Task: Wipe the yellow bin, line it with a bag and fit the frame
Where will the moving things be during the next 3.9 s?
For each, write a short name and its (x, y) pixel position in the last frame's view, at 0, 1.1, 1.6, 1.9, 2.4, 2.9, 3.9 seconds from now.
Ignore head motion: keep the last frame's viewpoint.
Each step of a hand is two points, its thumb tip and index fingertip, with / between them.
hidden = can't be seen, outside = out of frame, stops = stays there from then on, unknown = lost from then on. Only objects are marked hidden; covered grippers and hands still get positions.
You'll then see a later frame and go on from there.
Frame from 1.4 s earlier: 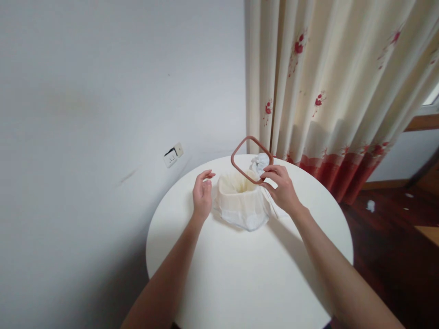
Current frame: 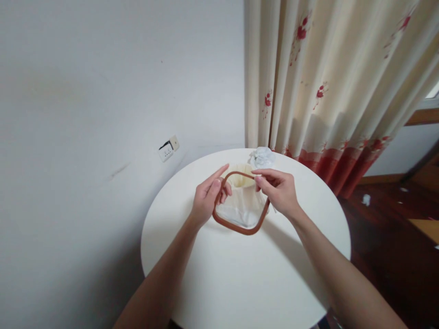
brown plastic bin frame: (241, 203) (235, 170) (235, 174) (234, 176) (234, 177) (235, 178) (299, 153)
yellow bin lined with white bag: (240, 194) (240, 194) (240, 194) (235, 193) (234, 194) (235, 192) (297, 164)
left hand: (220, 181)/(228, 167) (216, 168)/(219, 160) (216, 176)/(219, 164) (216, 177)/(219, 165) (216, 178)/(220, 165) (240, 201)/(229, 174) (235, 198)/(235, 186)
right hand: (255, 176)/(252, 174) (247, 182)/(249, 166) (252, 175)/(250, 163) (250, 178)/(247, 167) (250, 180)/(246, 169) unknown

